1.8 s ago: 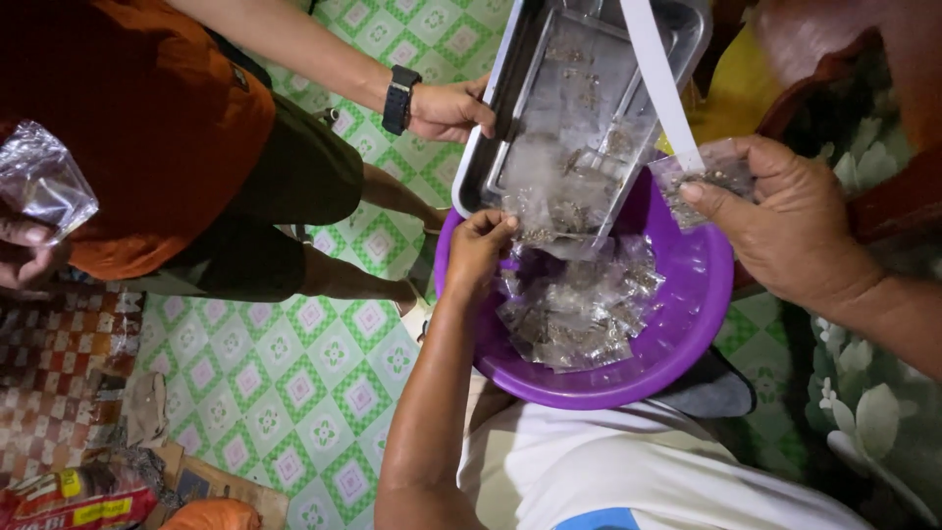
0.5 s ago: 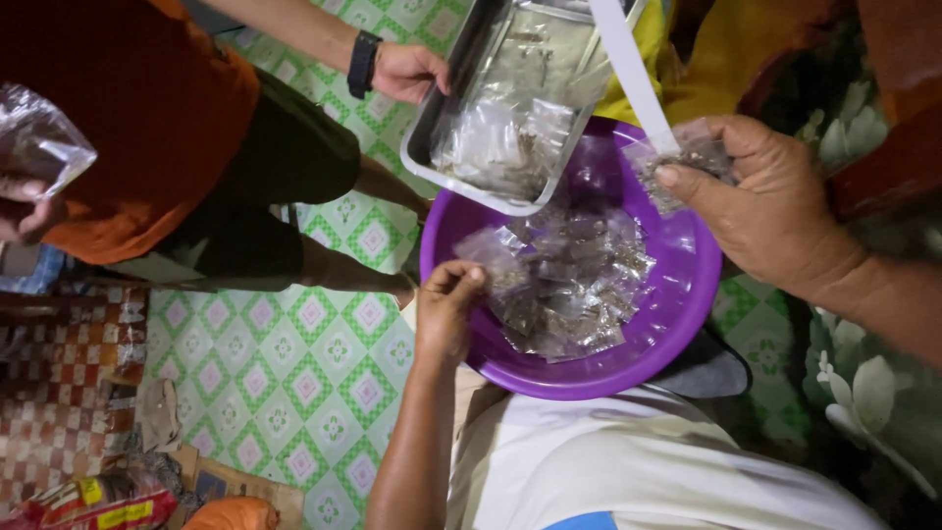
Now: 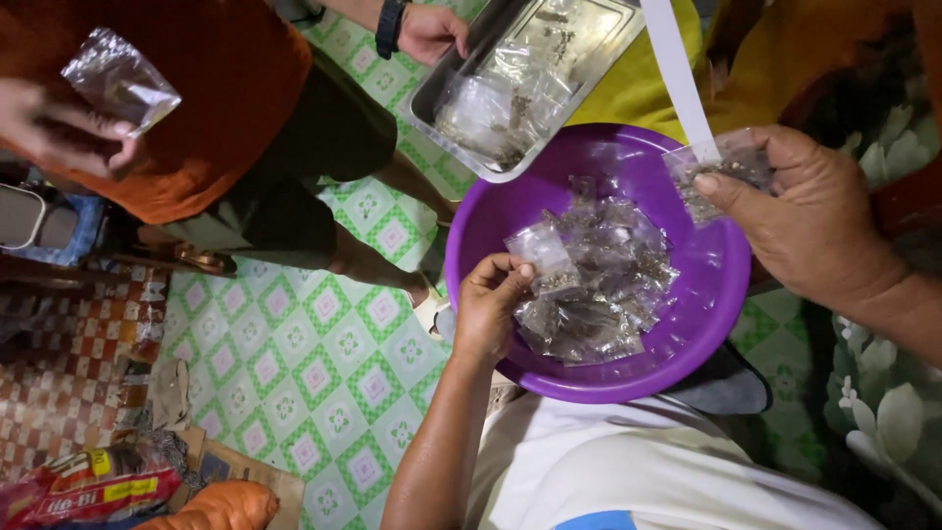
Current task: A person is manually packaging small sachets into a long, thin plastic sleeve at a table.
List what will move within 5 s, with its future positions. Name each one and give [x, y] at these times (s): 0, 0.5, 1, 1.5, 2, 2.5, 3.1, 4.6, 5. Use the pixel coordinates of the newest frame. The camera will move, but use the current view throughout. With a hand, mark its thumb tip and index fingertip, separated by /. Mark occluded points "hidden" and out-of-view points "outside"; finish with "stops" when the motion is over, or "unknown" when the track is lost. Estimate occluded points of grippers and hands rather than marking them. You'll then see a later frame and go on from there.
long white paper strip with sachets: [702, 144] [697, 141] [700, 142] [693, 136] [693, 127] [676, 145] [676, 150] [663, 138] [664, 180]
small clear filled sachet: [543, 259] [539, 253] [537, 264] [539, 214] [424, 265] [227, 350] [232, 355] [299, 335] [528, 225]
left hand: [530, 269]/[522, 269] [528, 266]/[519, 265] [527, 266]/[517, 264] [523, 224]/[517, 226] [445, 235]/[437, 238] [279, 316]/[271, 324] [272, 331]/[265, 338] [326, 287]/[321, 290] [519, 221]/[514, 223]
right hand: [700, 182]/[710, 151] [696, 186]/[707, 153] [698, 185]/[707, 154] [695, 181]/[705, 152] [689, 176]/[687, 156] [679, 191]/[658, 176] [679, 195]/[655, 184] [667, 193]/[663, 169] [672, 225]/[675, 193]

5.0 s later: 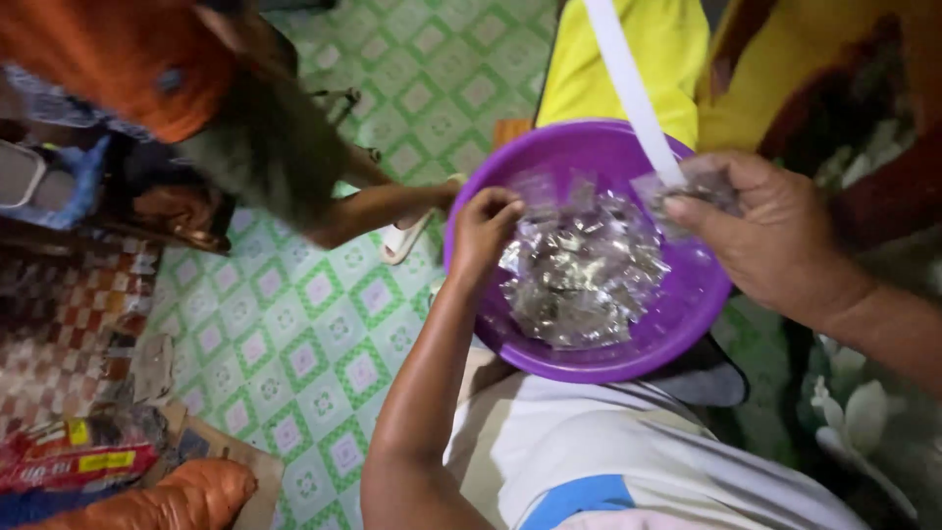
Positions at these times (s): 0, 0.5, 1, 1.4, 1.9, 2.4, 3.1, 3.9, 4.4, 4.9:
long white paper strip with sachets: [664, 165] [663, 175] [661, 173] [662, 174] [663, 175] [660, 178] [664, 175] [670, 173] [647, 184] [632, 201]
small clear filled sachet: [533, 196] [598, 192] [604, 186] [604, 186] [604, 186] [604, 186] [604, 186] [604, 186] [604, 186] hidden
small clear filled sachet: hidden hidden hidden hidden hidden [584, 269] [583, 270] [591, 255] [599, 239] [621, 255]
left hand: [520, 205]/[516, 206] [576, 206]/[573, 208] [566, 200]/[561, 186] [549, 302]/[574, 284] [556, 311]/[576, 294] [564, 302]/[576, 292] [564, 283]/[570, 277] [571, 248]/[570, 251] [573, 234]/[577, 225] [598, 231]/[607, 227]
right hand: [668, 208]/[673, 178] [666, 213]/[664, 185] [669, 210]/[676, 181] [666, 208]/[672, 184] [665, 208]/[671, 184] [666, 210]/[671, 185] [668, 208]/[672, 184] [671, 208]/[680, 155] [682, 223]/[641, 220] [640, 270]/[624, 232]

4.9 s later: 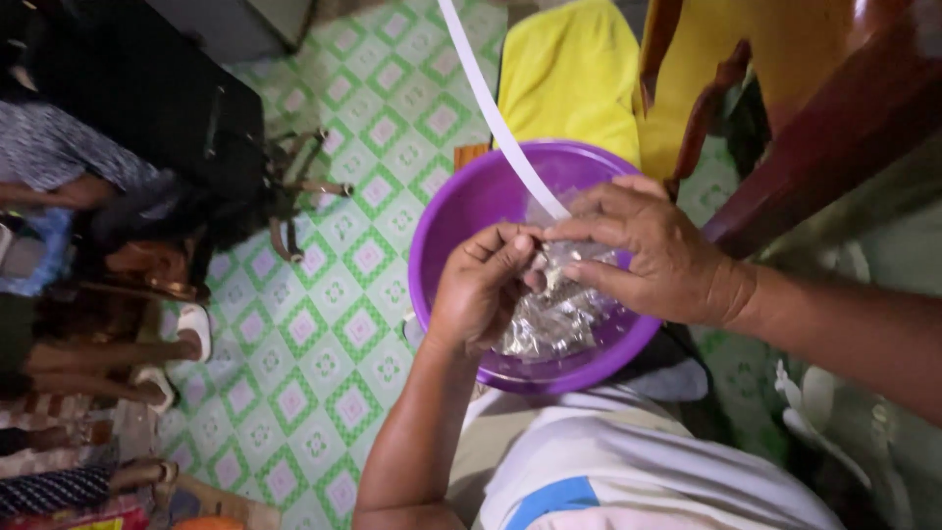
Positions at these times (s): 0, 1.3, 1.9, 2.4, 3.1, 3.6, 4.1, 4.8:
long white paper strip with sachets: [551, 205] [556, 209] [552, 213] [549, 216] [530, 209] [526, 211] [523, 214] [530, 211]
small clear filled sachet: [551, 256] [556, 247] [556, 255] [513, 246] [550, 236] [554, 235] [557, 237] [562, 224]
left hand: [529, 237]/[539, 232] [549, 255]/[545, 261] [557, 262]/[550, 259] [497, 243]/[492, 235] [529, 222]/[513, 213] [541, 221]/[532, 217] [543, 227]/[528, 240] [551, 229]/[543, 234]
right hand: [567, 268]/[547, 235] [568, 250]/[568, 247] [565, 255]/[557, 252] [582, 236]/[557, 163] [583, 236]/[554, 197] [582, 241]/[555, 207] [565, 255]/[554, 226] [565, 237]/[563, 215]

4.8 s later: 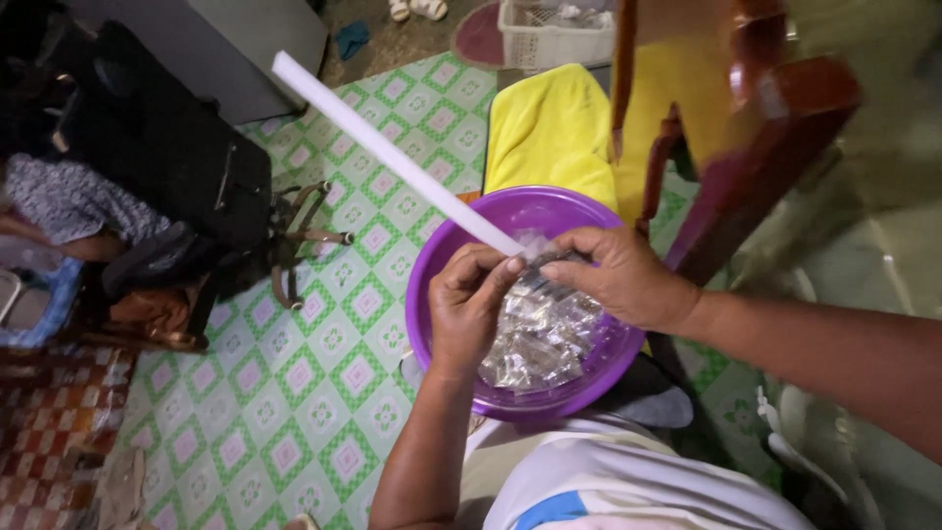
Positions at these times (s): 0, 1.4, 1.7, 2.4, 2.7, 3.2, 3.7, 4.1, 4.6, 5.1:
long white paper strip with sachets: [509, 247] [514, 194] [517, 197] [522, 196] [529, 194] [524, 222] [518, 241] [519, 245] [515, 255] [512, 259]
small clear filled sachet: [537, 258] [545, 215] [534, 216] [538, 217] [545, 214] [538, 242] [533, 257] [535, 257] [530, 265] hidden
small metal stapler: hidden hidden hidden outside [496, 276] [448, 269] [471, 266] [481, 268] [480, 276] [492, 276]
left hand: [527, 261]/[520, 266] outside unknown
right hand: [542, 270]/[540, 251] [553, 222]/[552, 216] [549, 231]/[546, 222] [549, 222]/[545, 209] [555, 220]/[548, 215] [544, 242]/[544, 227] [543, 254]/[543, 239] [538, 263]/[542, 252] [539, 268]/[539, 256] [543, 271]/[542, 265]

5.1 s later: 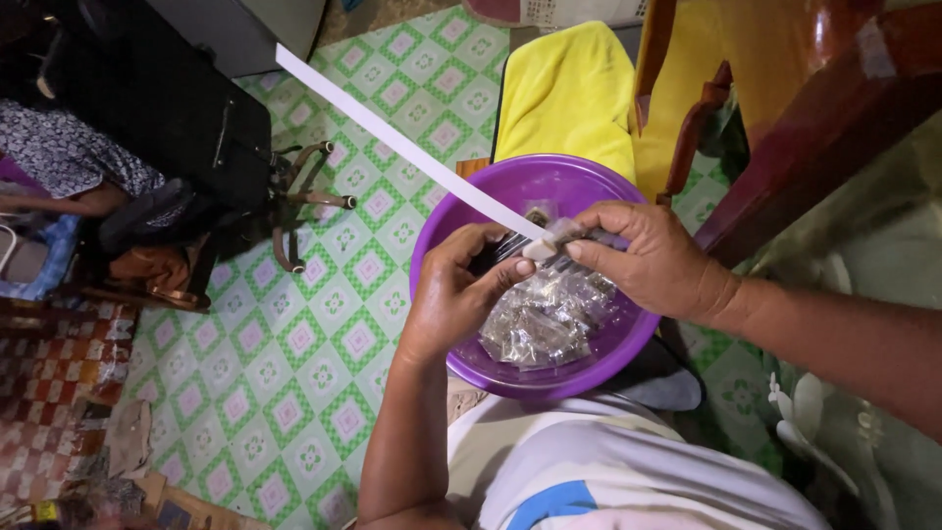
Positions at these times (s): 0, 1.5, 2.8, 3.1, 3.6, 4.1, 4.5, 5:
long white paper strip with sachets: [533, 231] [527, 236] [513, 246] [524, 250] [523, 241] [551, 216] [565, 211] [571, 213]
small metal stapler: [512, 249] [515, 258] [509, 271] [523, 270] [521, 259] [484, 248] [495, 259] [496, 272]
left hand: [537, 268]/[514, 238] [534, 272]/[511, 245] [541, 269]/[522, 251] [552, 273]/[533, 254] [545, 264]/[526, 249] [510, 272]/[490, 248] [508, 289]/[491, 267] [500, 292]/[480, 275]
right hand: [566, 246]/[565, 239] [564, 249]/[560, 238] [558, 273]/[551, 219] [554, 270]/[547, 233] [557, 263]/[542, 222] [569, 241]/[565, 215] [578, 234]/[580, 209] [583, 230]/[582, 210]

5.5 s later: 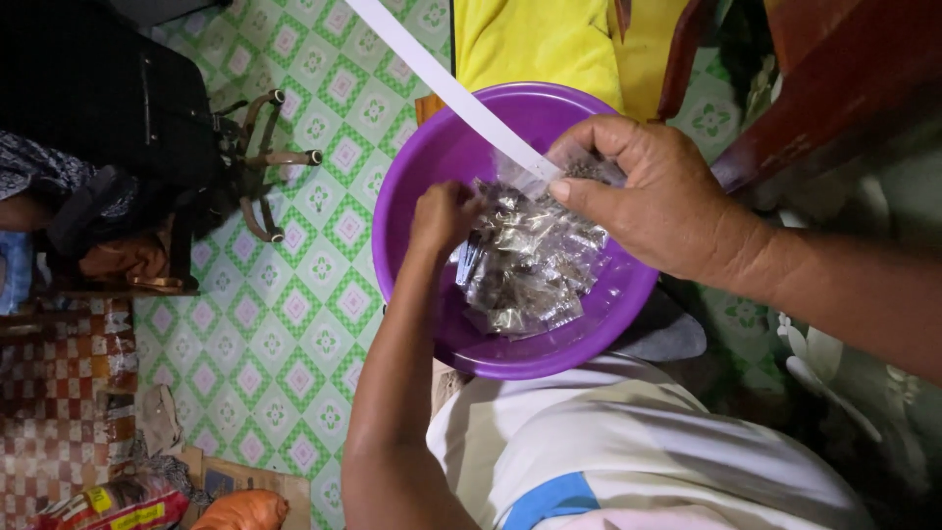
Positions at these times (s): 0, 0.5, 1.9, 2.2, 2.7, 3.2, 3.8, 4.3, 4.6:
long white paper strip with sachets: [542, 168] [540, 169] [539, 157] [539, 130] [521, 159] [523, 171] [512, 157] [518, 159] [534, 130]
small clear filled sachet: [511, 174] [516, 179] [492, 170] [458, 179] [430, 300] [443, 326] [446, 336] [454, 369] [440, 334]
left hand: [488, 199]/[467, 213] [504, 168]/[496, 171] [469, 163]/[465, 164] [449, 177]/[437, 171] [474, 220]/[439, 206] [500, 234]/[478, 206] [495, 234]/[477, 223] [498, 233]/[486, 227] [482, 225]/[469, 211]
right hand: [554, 186]/[554, 166] [555, 189]/[554, 165] [557, 180]/[551, 140] [571, 165]/[536, 157] [535, 221]/[531, 198] [536, 206]/[537, 201] [532, 207]/[535, 200] [519, 226]/[523, 193] [528, 207]/[537, 176]

